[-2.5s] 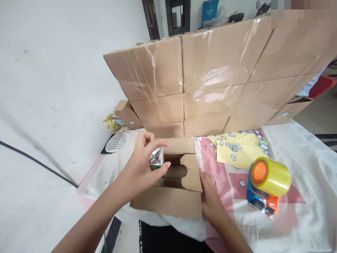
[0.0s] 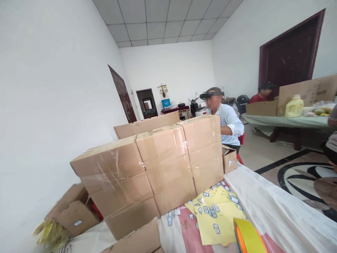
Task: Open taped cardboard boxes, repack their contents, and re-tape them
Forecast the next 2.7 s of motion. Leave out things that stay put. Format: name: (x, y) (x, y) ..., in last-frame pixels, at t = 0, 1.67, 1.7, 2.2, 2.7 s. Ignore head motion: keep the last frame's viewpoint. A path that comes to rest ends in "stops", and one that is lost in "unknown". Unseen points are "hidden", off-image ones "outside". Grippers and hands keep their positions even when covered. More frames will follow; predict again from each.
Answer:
small brown cardboard box: (138, 243) outside outside outside outside
tape dispenser with yellow tape roll: (249, 239) (249, 239) (249, 239) (249, 239) outside

